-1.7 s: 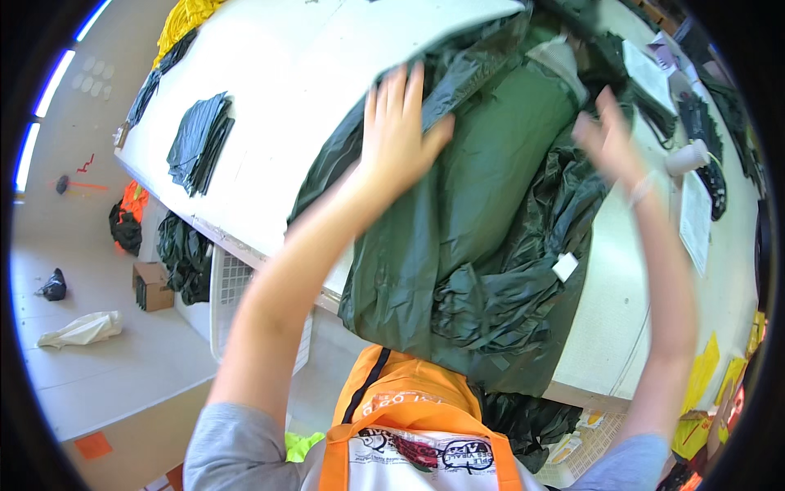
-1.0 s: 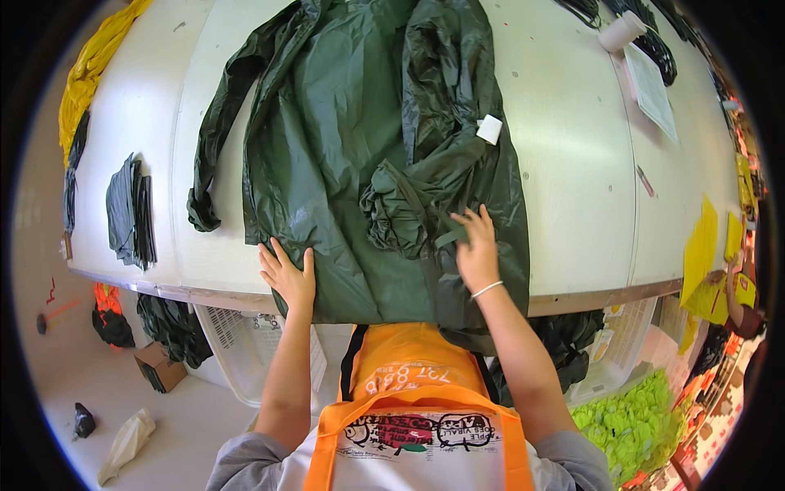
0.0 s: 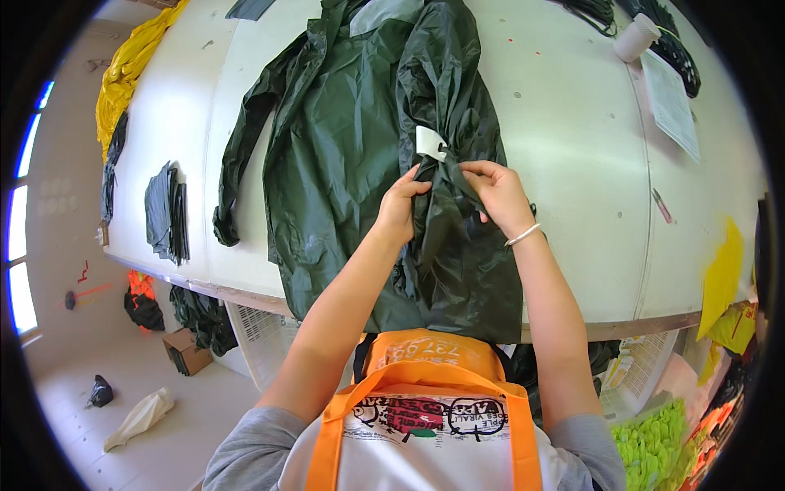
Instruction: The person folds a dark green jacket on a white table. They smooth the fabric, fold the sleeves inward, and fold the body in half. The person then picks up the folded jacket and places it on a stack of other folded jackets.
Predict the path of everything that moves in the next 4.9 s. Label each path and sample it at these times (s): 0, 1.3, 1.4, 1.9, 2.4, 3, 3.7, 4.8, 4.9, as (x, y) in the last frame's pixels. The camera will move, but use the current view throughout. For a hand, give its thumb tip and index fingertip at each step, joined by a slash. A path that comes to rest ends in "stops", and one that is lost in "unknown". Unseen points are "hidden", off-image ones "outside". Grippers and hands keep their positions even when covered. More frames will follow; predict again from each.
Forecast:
dark green jacket: (374, 166) (384, 154) (384, 154) (384, 154) (384, 154) (384, 154) (386, 182) (391, 204) (391, 204)
green fabric strip with white tag: (439, 157) (454, 178) (444, 168) (449, 158) (433, 150) (441, 183) (524, 316) (523, 376) (533, 413)
left hand: (430, 188)/(439, 164) (430, 165)/(430, 159) (418, 158)/(419, 150) (432, 157)/(431, 147) (376, 129)/(386, 151) (237, 195)/(251, 203) (481, 309)/(494, 283) (431, 375)/(433, 372) (427, 383)/(430, 373)
right hand: (464, 176)/(458, 173) (482, 170)/(486, 173) (492, 164)/(495, 167) (463, 164)/(464, 159) (502, 161)/(498, 176) (597, 226)/(591, 229) (562, 378)/(565, 384) (641, 388)/(602, 378) (619, 433)/(580, 433)

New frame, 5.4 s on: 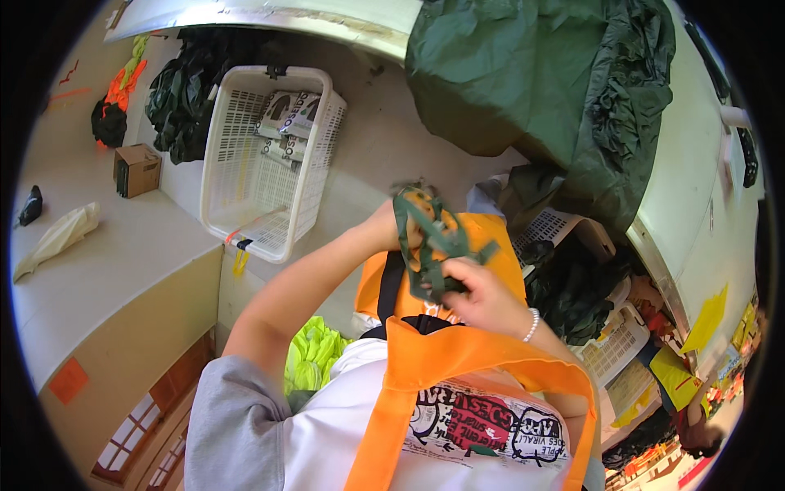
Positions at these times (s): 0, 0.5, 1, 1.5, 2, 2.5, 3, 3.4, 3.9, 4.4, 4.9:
dark green jacket: (540, 61) (540, 61) (540, 61) (540, 61) (540, 61) (527, 39) (538, 25) (552, 32) (571, 39) (577, 38) (584, 43)
green fabric strip with white tag: (432, 243) (458, 220) (464, 227) (481, 209) (511, 213) hidden hidden hidden hidden hidden hidden
left hand: (429, 237)/(421, 230) (431, 224)/(429, 219) (440, 214)/(438, 210) (466, 209)/(464, 202) (495, 196)/(488, 192) (394, 40)/(365, 39) (349, 4)/(349, 7) outside (521, 41)/(538, 37) (533, 59)/(553, 50) (547, 99)/(549, 114)
right hand: (438, 298)/(434, 279) (418, 245)/(419, 240) (433, 268)/(439, 270) (486, 227)/(483, 213) (507, 248)/(502, 249) (637, 119)/(632, 108) (633, 165)/(634, 143) (586, 131)/(599, 135) (637, 115)/(647, 112) (533, 34)/(530, 56) (559, 34)/(560, 38)

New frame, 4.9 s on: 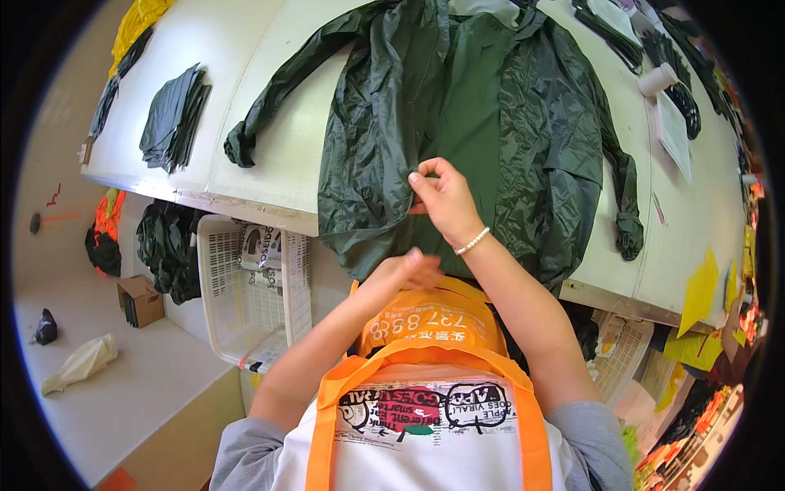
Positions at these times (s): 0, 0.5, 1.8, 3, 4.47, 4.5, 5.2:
dark green jacket: (466, 129) (464, 133) (470, 138) (462, 143) (459, 158) (458, 166) (459, 165)
left hand: (410, 252)/(426, 250) (399, 203)/(399, 202) (460, 219)/(464, 223) (441, 227)/(447, 231) (420, 310)/(405, 310) (414, 308)/(399, 310) (477, 49)/(460, 52)
right hand: (412, 176)/(417, 176) (503, 242)/(515, 233) (479, 235)/(486, 233) (458, 238)/(455, 240) (491, 28)/(501, 20) (495, 36)/(508, 29) (485, 51)/(487, 47)

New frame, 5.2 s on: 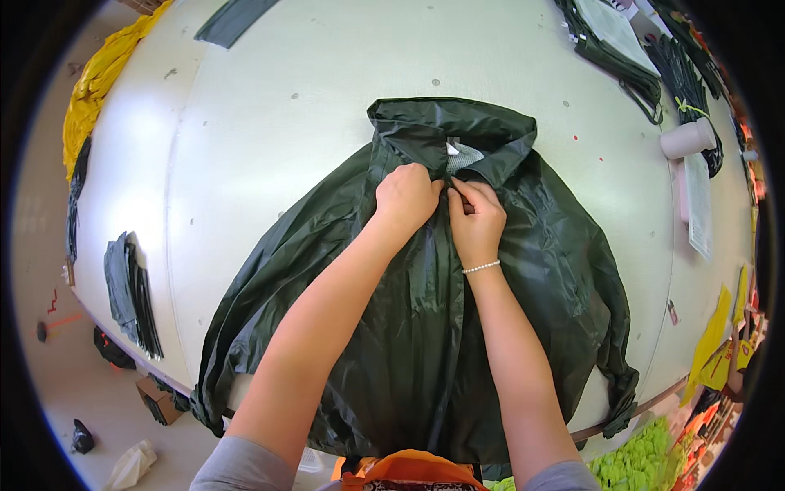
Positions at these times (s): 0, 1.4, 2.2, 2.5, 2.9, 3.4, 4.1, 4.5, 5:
dark green jacket: (442, 288) (439, 317) (441, 323) (449, 307) (446, 294) (454, 288) (457, 329) (450, 345) (445, 369)
left hand: (442, 182)/(415, 190) (441, 288)/(436, 307) (338, 380)/(303, 351) (341, 317)/(307, 288) (452, 288)/(432, 289) (452, 293)/(441, 301) (443, 397)/(429, 393) (443, 397)/(426, 406) (443, 397)/(436, 402)
right hand: (455, 190)/(456, 181) (441, 307)/(447, 301) (546, 376)/(570, 354) (565, 308)/(583, 284) (463, 307)/(462, 302) (444, 307)/(455, 300) (456, 405)/(461, 405) (450, 410)/(453, 405) (437, 404)/(443, 401)

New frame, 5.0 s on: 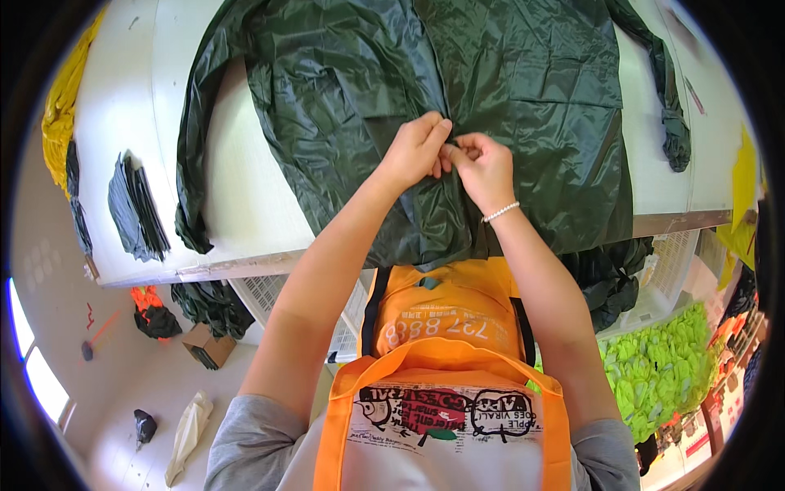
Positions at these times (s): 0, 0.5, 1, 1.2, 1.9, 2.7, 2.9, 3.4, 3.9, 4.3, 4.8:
dark green jacket: (439, 92) (438, 90) (434, 77) (432, 74) (431, 55) (441, 70) (442, 66) (443, 68) (446, 78) (444, 76) (449, 68)
left hand: (448, 127)/(443, 143) (429, 279)/(423, 272) (460, 280)/(452, 272) (445, 283)/(440, 278) (458, 224)/(443, 231) (463, 245)/(450, 245) (456, 235)/(444, 238) (461, 243)/(448, 242) (470, 247)/(462, 257) (467, 239)/(462, 251) (473, 202)/(457, 202)
right hand: (446, 149)/(454, 149) (465, 216)/(481, 209) (464, 243)/(482, 228) (465, 241)/(481, 229) (478, 232)/(487, 225) (518, 239)/(518, 230) (491, 247)/(501, 230) (504, 253)/(509, 247) (481, 264)/(482, 259) (476, 270)/(479, 266) (464, 265)/(474, 260)

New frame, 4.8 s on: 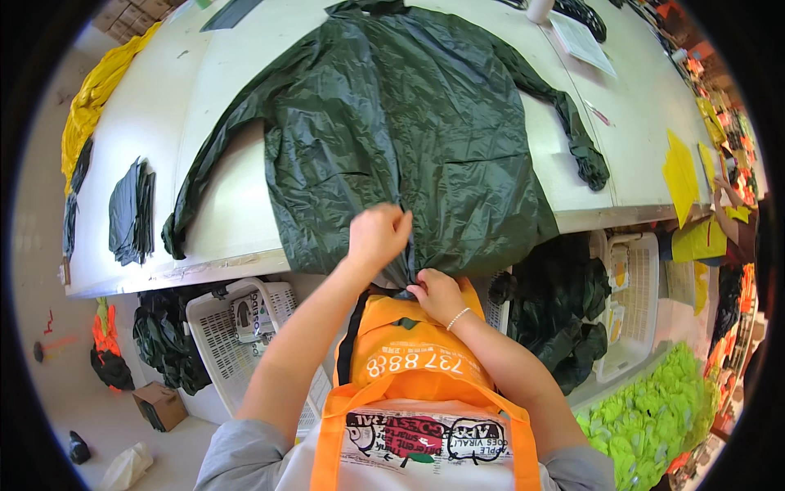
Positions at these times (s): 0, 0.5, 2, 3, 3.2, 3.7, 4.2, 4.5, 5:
dark green jacket: (399, 141) (389, 147) (394, 123) (394, 123) (394, 123) (394, 123) (376, 166) (368, 163) (380, 164)
small thread snips: (597, 113) (590, 100) (447, 37) (453, 33) (453, 35) (446, 33) (461, 54) hidden hidden
left hand: (410, 219)/(398, 222) (410, 224)/(400, 191) (441, 72)/(418, 43) (434, 56)/(433, 52) (433, 57)/(432, 55) (433, 52)/(431, 53) (391, 238)/(386, 241) (294, 312)/(277, 303) (288, 225)/(266, 207)
right hand: (410, 289)/(420, 285) (596, 115)/(594, 102) (440, 57)/(443, 58) (454, 55)/(459, 55) (452, 60)/(457, 57) (445, 60)/(452, 57) (453, 79)/(452, 80) (422, 191)/(410, 176) (459, 181)/(447, 159)

